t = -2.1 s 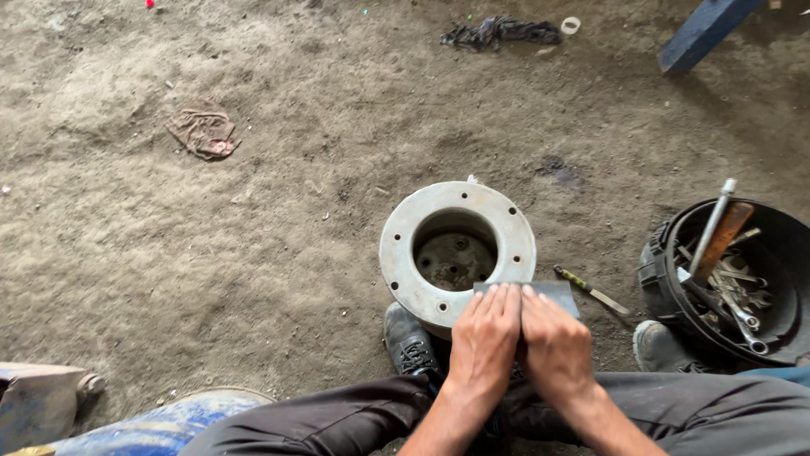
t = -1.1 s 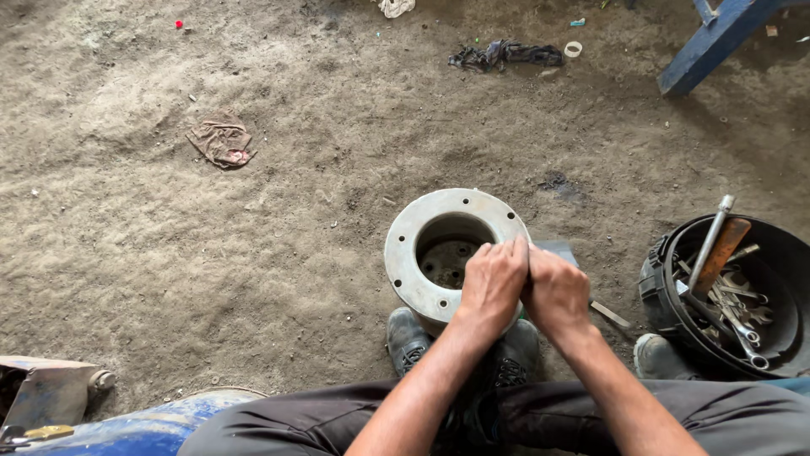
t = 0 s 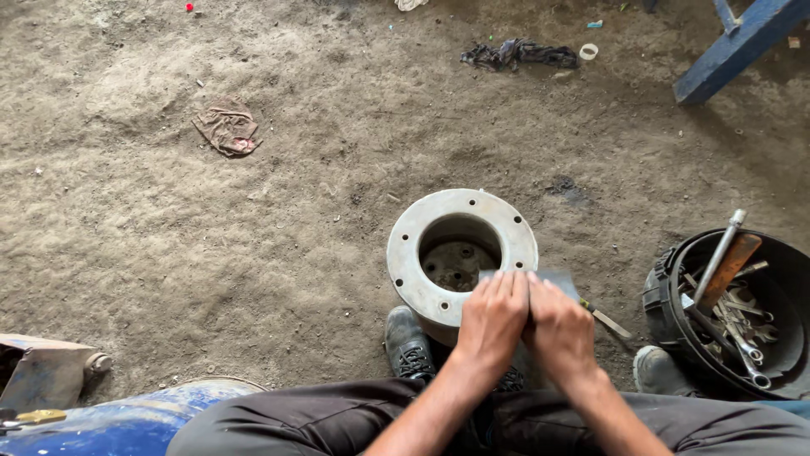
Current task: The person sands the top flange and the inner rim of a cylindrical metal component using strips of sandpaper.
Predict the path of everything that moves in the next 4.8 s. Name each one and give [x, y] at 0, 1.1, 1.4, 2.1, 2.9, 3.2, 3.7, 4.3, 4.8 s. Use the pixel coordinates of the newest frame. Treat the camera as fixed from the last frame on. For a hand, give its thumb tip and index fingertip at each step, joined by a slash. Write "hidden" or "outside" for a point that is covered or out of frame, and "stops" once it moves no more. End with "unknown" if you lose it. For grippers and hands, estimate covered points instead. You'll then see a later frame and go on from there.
grey sandpaper sheet: [532, 280] [531, 270] [529, 250] [506, 273] [454, 306] [427, 281] [420, 269] [411, 256] [413, 259]
left hand: [517, 296]/[517, 288] [516, 286]/[516, 274] [515, 265]/[518, 254] [492, 290]/[493, 277] [438, 325]/[438, 314] [411, 299]/[411, 290] [404, 285]/[402, 273] [397, 271]/[395, 259] [401, 277]/[400, 269]
right hand: [531, 300]/[529, 275] [529, 292]/[527, 267] [523, 265]/[523, 245] [500, 295]/[498, 270] [455, 337]/[440, 312] [429, 308]/[416, 286] [419, 297]/[411, 276] [411, 282]/[405, 265] [410, 289]/[400, 267]

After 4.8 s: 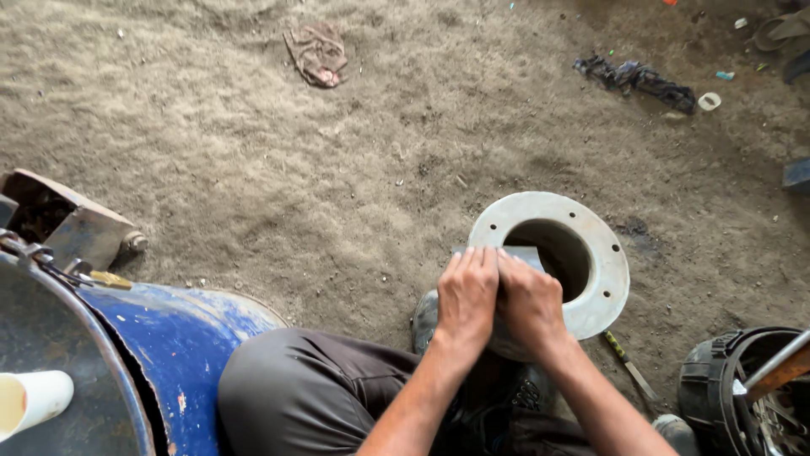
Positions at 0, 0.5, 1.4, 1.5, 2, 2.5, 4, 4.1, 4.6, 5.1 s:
grey sandpaper sheet: [506, 255] [505, 263] [505, 271] [505, 252] [498, 269] [495, 245] [496, 263] [495, 264] [504, 268] [515, 276]
left hand: [486, 267]/[489, 259] [485, 279]/[487, 268] [483, 288]/[487, 273] [483, 265]/[486, 258] [484, 287]/[485, 267] [474, 260]/[481, 248] [478, 276]/[484, 269] [477, 275]/[484, 265] [486, 282]/[494, 273] [501, 288]/[507, 279]
right hand: [493, 282]/[491, 257] [495, 288]/[490, 263] [489, 309]/[487, 281] [486, 284]/[484, 259] [487, 310]/[485, 280] [488, 269]/[482, 249] [487, 289]/[486, 269] [488, 286]/[489, 269] [497, 301]/[498, 274] [505, 308]/[508, 281]

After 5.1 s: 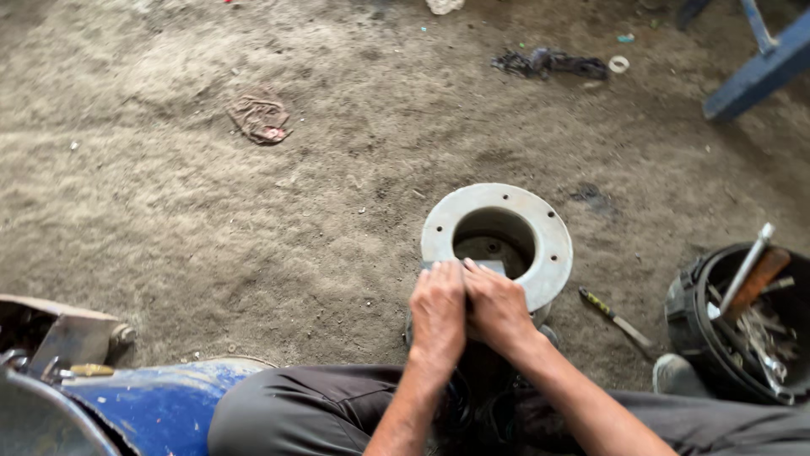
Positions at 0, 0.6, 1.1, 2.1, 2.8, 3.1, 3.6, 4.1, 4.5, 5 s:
grey sandpaper sheet: [464, 269] [543, 247] [539, 242] [553, 293] [568, 272] [566, 263] [573, 241] [567, 259] [562, 283] [561, 251]
flanged metal cylinder: [495, 250] [495, 250] [494, 243] [499, 268] stops
left hand: [453, 283]/[456, 273] [520, 311]/[505, 265] [537, 310]/[521, 274] [488, 347]/[507, 298] [553, 304]/[569, 273] [555, 277]/[566, 260] [561, 243]/[568, 239] [557, 272]/[565, 257] [551, 298]/[559, 288] [545, 264]/[555, 252]
right hand: [463, 300]/[460, 275] [552, 263]/[537, 245] [549, 254]/[533, 242] [575, 321]/[551, 290] [571, 294]/[568, 282] [579, 290]/[570, 267] [578, 256]/[569, 248] [574, 282]/[568, 263] [569, 310]/[566, 285] [570, 271]/[564, 255]

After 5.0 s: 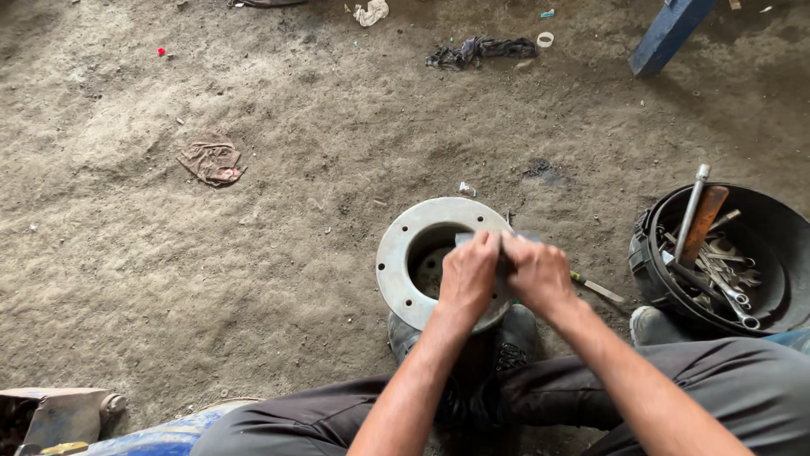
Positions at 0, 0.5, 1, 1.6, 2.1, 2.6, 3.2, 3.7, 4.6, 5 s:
grey sandpaper sheet: [500, 242] [493, 276] [494, 281] [497, 280] [489, 285] [489, 284] [478, 231] [460, 219] [463, 219] [410, 228]
left hand: [486, 258]/[492, 245] [485, 289]/[487, 284] [482, 295]/[487, 285] [485, 294]/[489, 285] [486, 298]/[490, 291] [493, 296]/[491, 295] [467, 248]/[472, 228] [450, 237]/[453, 215] [453, 237]/[453, 216] [410, 248]/[404, 228]
right hand: [513, 259]/[505, 245] [498, 288]/[493, 277] [509, 294]/[499, 283] [503, 293]/[498, 287] [511, 296]/[504, 289] [510, 308]/[510, 308] [499, 265]/[485, 239] [472, 241]/[464, 224] [476, 254]/[464, 221] [435, 264]/[415, 230]

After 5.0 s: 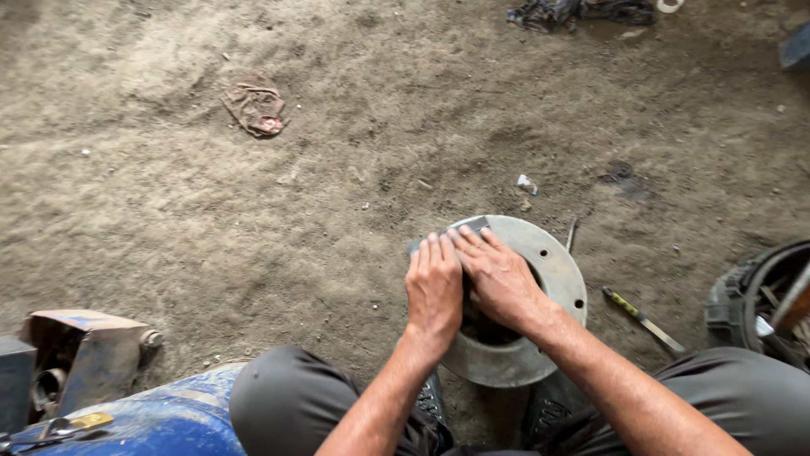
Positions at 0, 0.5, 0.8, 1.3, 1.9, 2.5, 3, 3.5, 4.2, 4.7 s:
grey sandpaper sheet: [451, 236] [473, 230] [446, 227] [495, 225] [528, 229] [525, 245] [512, 255] [508, 279] [501, 295] [499, 309]
left hand: [447, 258]/[444, 235] [463, 250]/[460, 234] [444, 254]/[441, 232] [479, 259]/[484, 224] [521, 271]/[515, 229] [508, 286]/[512, 246] [484, 305]/[495, 266] [492, 306]/[498, 276] [479, 314]/[478, 302] [481, 325]/[482, 306]
right hand: [472, 279]/[456, 239] [491, 274]/[475, 233] [467, 269]/[448, 230] [504, 265]/[501, 228] [530, 274]/[532, 235] [531, 294]/[530, 246] [518, 307]/[516, 265] [515, 329]/[518, 284] [513, 314]/[504, 294] [510, 339]/[510, 286]

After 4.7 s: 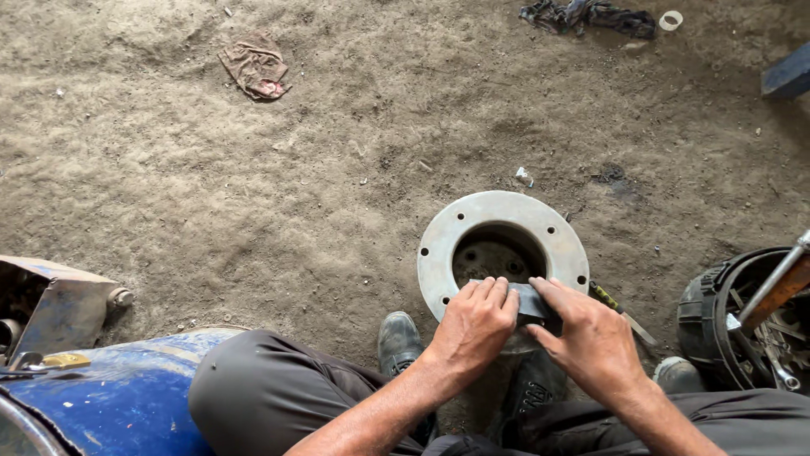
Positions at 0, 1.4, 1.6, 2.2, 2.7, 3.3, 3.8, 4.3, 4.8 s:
grey sandpaper sheet: [523, 299] [536, 292] [525, 296] [524, 318] [535, 330] [548, 309] [556, 302] [558, 296] [551, 280]
left hand: [503, 313]/[506, 293] [531, 288]/[535, 273] [517, 273]/[515, 257] [524, 296]/[521, 283] [529, 288]/[531, 279] [538, 300]/[541, 292] [531, 289]/[530, 273] [542, 298]/[541, 288] [540, 301]/[540, 282]
right hand: [530, 330]/[537, 277] [548, 278]/[547, 270] [554, 284]/[546, 273] [534, 286]/[527, 286] [544, 274]/[534, 274] [554, 288]/[547, 284] [553, 290]/[543, 283] [561, 280]/[551, 275] [560, 287]/[549, 275]

